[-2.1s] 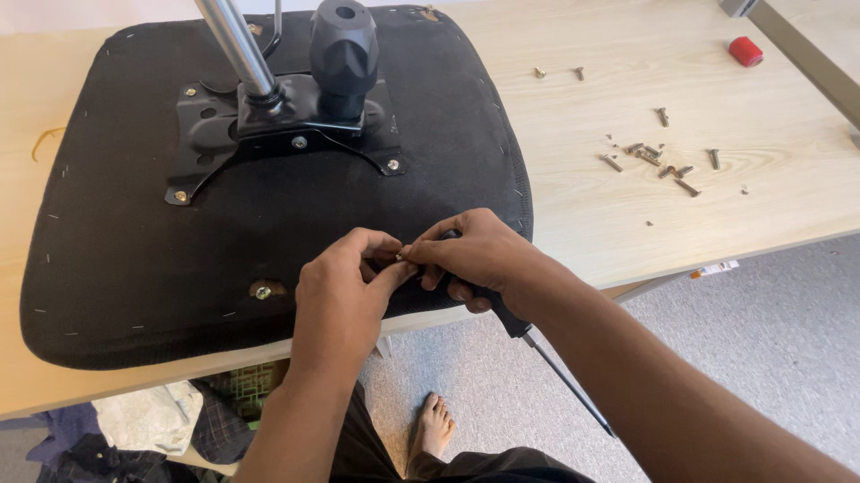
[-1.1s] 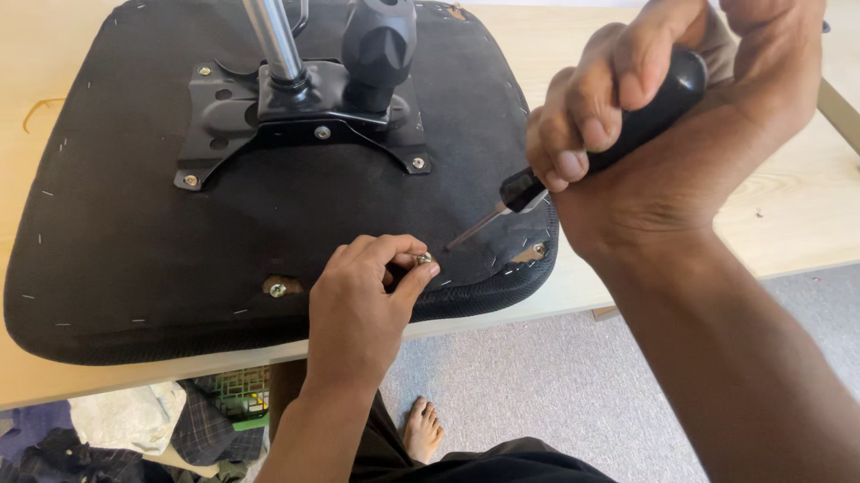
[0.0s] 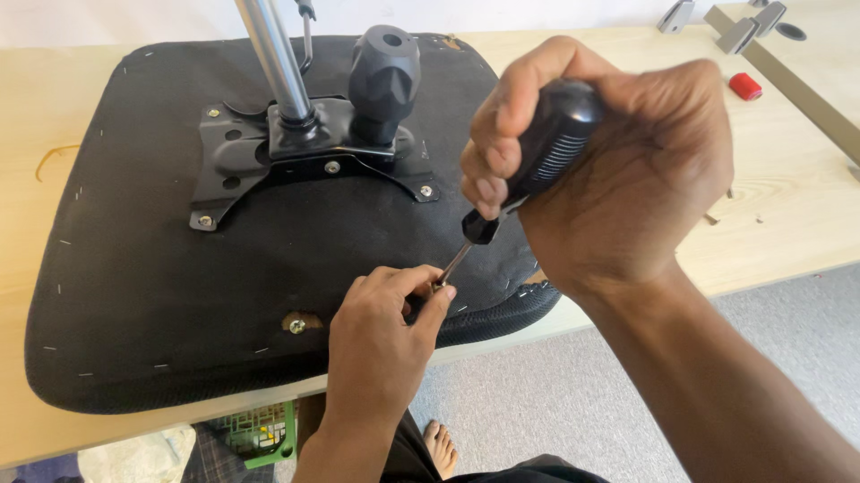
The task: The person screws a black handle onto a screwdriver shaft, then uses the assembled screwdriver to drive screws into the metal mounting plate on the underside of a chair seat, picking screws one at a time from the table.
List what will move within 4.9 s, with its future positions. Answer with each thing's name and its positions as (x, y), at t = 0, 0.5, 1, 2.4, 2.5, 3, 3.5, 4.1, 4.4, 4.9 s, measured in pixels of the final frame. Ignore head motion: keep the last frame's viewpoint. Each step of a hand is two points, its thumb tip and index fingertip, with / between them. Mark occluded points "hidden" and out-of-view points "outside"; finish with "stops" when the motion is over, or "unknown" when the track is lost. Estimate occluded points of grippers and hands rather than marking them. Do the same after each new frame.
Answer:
black-handled screwdriver: (511, 190) (477, 198) (469, 183) (434, 176) (442, 178) (481, 184) (451, 176) (455, 183) (459, 171) (446, 173)
small metal screw: (438, 286) (440, 289) (437, 289) hidden hidden (431, 268) (434, 273) hidden hidden hidden
left hand: (449, 292)/(438, 274) (449, 292)/(441, 278) (445, 297)/(439, 268) (445, 262)/(438, 259) (454, 256)/(446, 252) (493, 236)/(449, 198) (489, 226)/(452, 190) (491, 215)/(450, 169) (485, 209)/(459, 186) (482, 226)/(439, 215)
right hand: (637, 63)/(531, 145) (479, 107)/(494, 92) (505, 98)/(469, 90) (448, 126)/(446, 112) (438, 140)/(477, 120) (445, 122)/(474, 115) (457, 137)/(480, 123) (470, 136)/(480, 115) (507, 101)/(482, 82) (484, 121)/(472, 113)

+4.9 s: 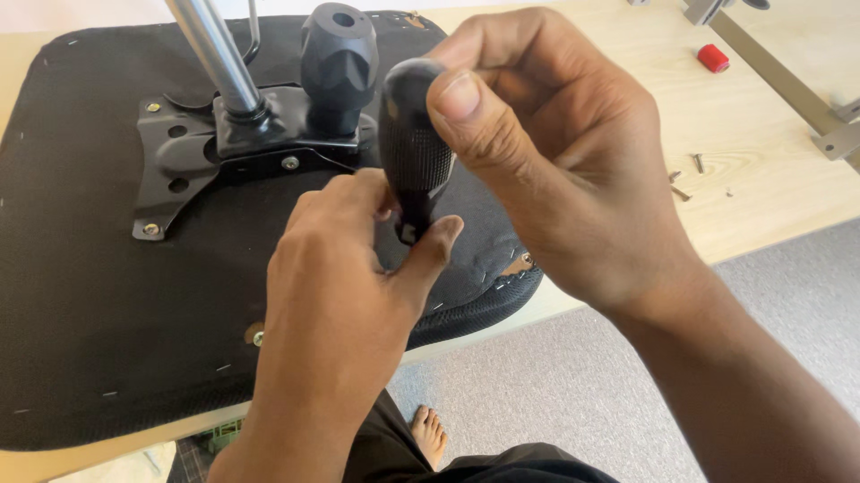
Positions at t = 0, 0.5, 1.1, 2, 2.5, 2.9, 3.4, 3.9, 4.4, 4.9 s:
black-handled screwdriver: (417, 172) (405, 166) (427, 182) (451, 176) (454, 189) (441, 184) (449, 195) (463, 187) (457, 193) (478, 197)
left hand: (460, 226)/(413, 216) (429, 232)/(422, 204) (462, 214)/(437, 188) (466, 224)/(443, 193) (504, 230)/(457, 167) (456, 222)/(431, 165) (471, 234)/(435, 169) (457, 228)/(436, 172) (478, 237)/(446, 153) (482, 238)/(461, 184)
right hand: (455, 112)/(441, 102) (440, 133)/(425, 95) (429, 159)/(451, 69) (445, 148)/(458, 106) (432, 164)/(452, 110) (451, 157)/(461, 105) (468, 197)/(452, 123) (487, 147)/(467, 81) (481, 151)/(468, 93) (469, 157)/(492, 126)

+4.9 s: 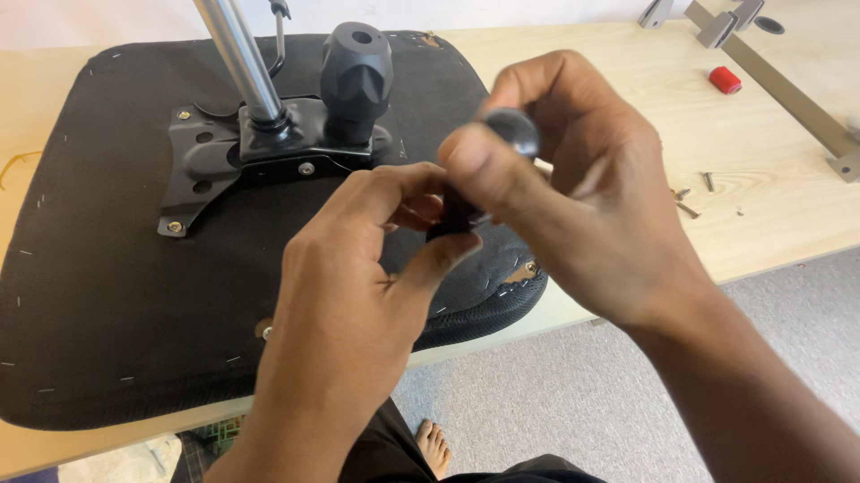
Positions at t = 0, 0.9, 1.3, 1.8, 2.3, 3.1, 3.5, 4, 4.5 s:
black-handled screwdriver: (473, 199) (432, 180) (444, 192) (447, 189) (467, 187) (453, 181) (452, 182) (461, 178) (453, 180)
left hand: (477, 239)/(459, 188) (428, 228)/(414, 158) (466, 226)/(447, 176) (484, 236)/(448, 172) (472, 222)/(440, 161) (438, 196)/(432, 166) (472, 220)/(439, 140) (464, 218)/(423, 166) (493, 229)/(440, 150)
right hand: (460, 159)/(487, 133) (452, 174)/(440, 89) (446, 201)/(462, 110) (453, 193)/(475, 93) (462, 173)/(493, 100) (479, 154)/(467, 97) (457, 183)/(460, 114) (446, 181)/(491, 106) (446, 172)/(493, 118)

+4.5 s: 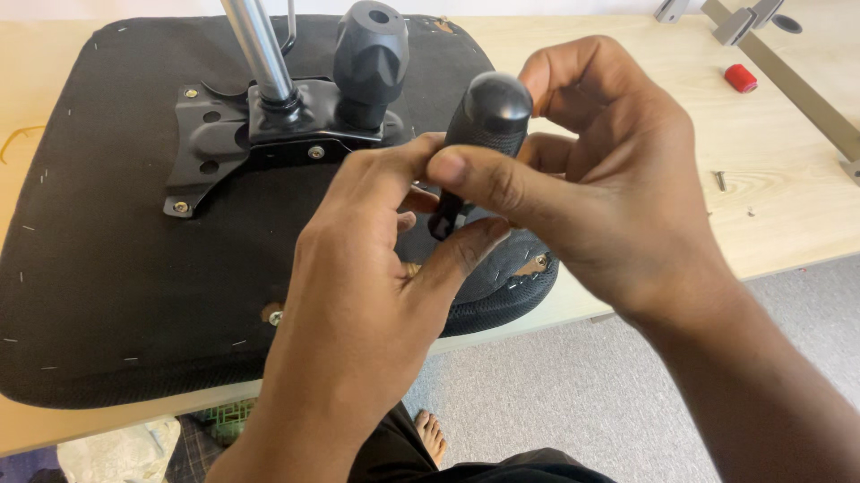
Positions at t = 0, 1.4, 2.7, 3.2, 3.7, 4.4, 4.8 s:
black-handled screwdriver: (466, 170) (461, 170) (486, 184) (476, 168) (452, 167) (453, 171) (472, 176)
left hand: (506, 221)/(453, 139) (488, 212)/(454, 133) (498, 215)/(475, 159) (482, 203)/(460, 144) (454, 208)/(450, 150) (467, 212)/(441, 143) (470, 209)/(449, 152)
right hand: (460, 161)/(509, 107) (471, 174)/(488, 67) (477, 157)/(472, 135) (474, 161)/(518, 109) (484, 152)/(451, 102) (483, 151)/(451, 85) (472, 168)/(525, 114)

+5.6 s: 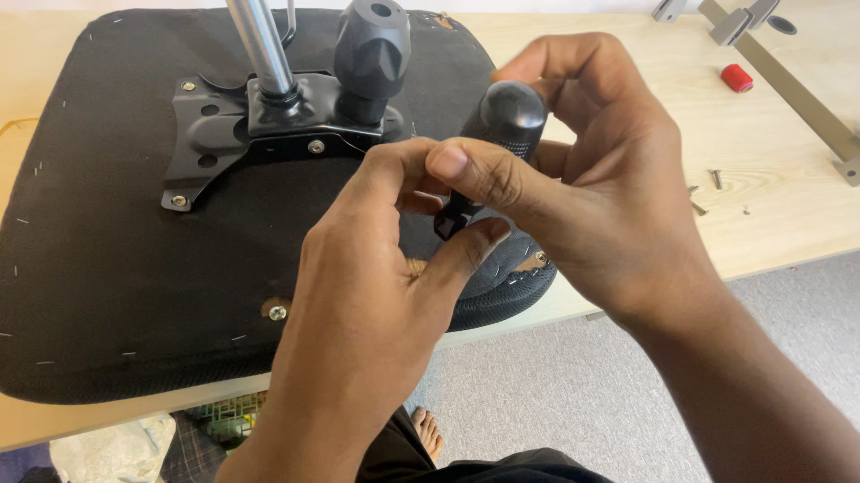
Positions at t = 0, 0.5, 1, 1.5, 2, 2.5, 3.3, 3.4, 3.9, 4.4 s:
black-handled screwdriver: (480, 174) (460, 173) (475, 175) (469, 166) (465, 170) (488, 187) (459, 167) (465, 167) (481, 175) (462, 161)
left hand: (502, 221)/(455, 159) (482, 213)/(459, 150) (481, 206)/(459, 160) (499, 218)/(461, 142) (461, 220)/(456, 180) (488, 230)/(467, 191) (464, 203)/(464, 180) (453, 213)/(454, 181) (467, 225)/(467, 189) (453, 207)/(456, 181)
right hand: (457, 151)/(501, 89) (472, 167)/(498, 110) (444, 168)/(474, 120) (484, 147)/(532, 96) (482, 157)/(462, 105) (440, 161)/(517, 115) (460, 182)/(462, 85) (463, 170)/(482, 80) (453, 158)/(490, 97) (463, 156)/(468, 79)

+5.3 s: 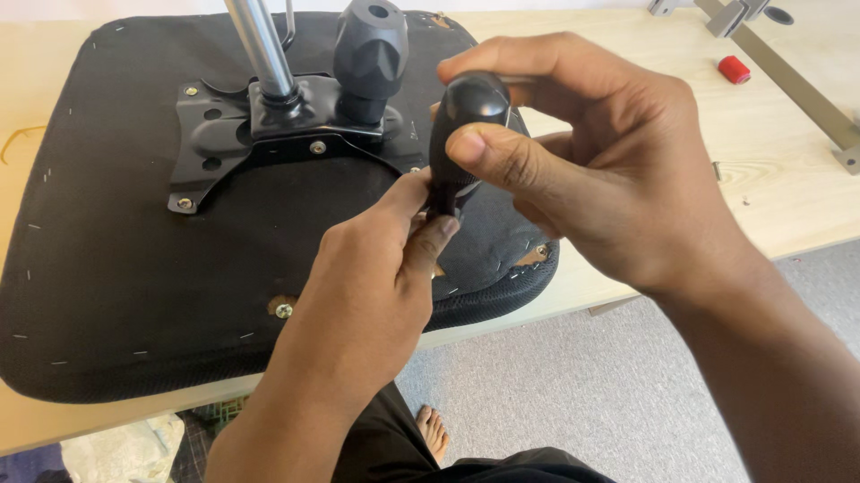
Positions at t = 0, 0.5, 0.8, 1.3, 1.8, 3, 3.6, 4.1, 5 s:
black-handled screwdriver: (457, 166) (460, 164) (469, 171) (471, 162) (480, 175) (473, 161) (605, 140) (690, 234) (707, 180)
left hand: (458, 214)/(459, 190) (483, 206)/(459, 196) (475, 212)/(473, 202) (495, 182)/(440, 144) (506, 203)/(463, 142) (457, 193)/(447, 138) (421, 281)/(415, 270) (411, 271)/(411, 266) (409, 265)/(410, 265)
right hand: (472, 146)/(463, 85) (423, 135)/(477, 83) (468, 148)/(463, 82) (470, 137)/(471, 90) (459, 130)/(513, 88) (483, 137)/(517, 86) (670, 53)/(696, 28) (720, 128)/(715, 131) (664, 191)/(687, 180)

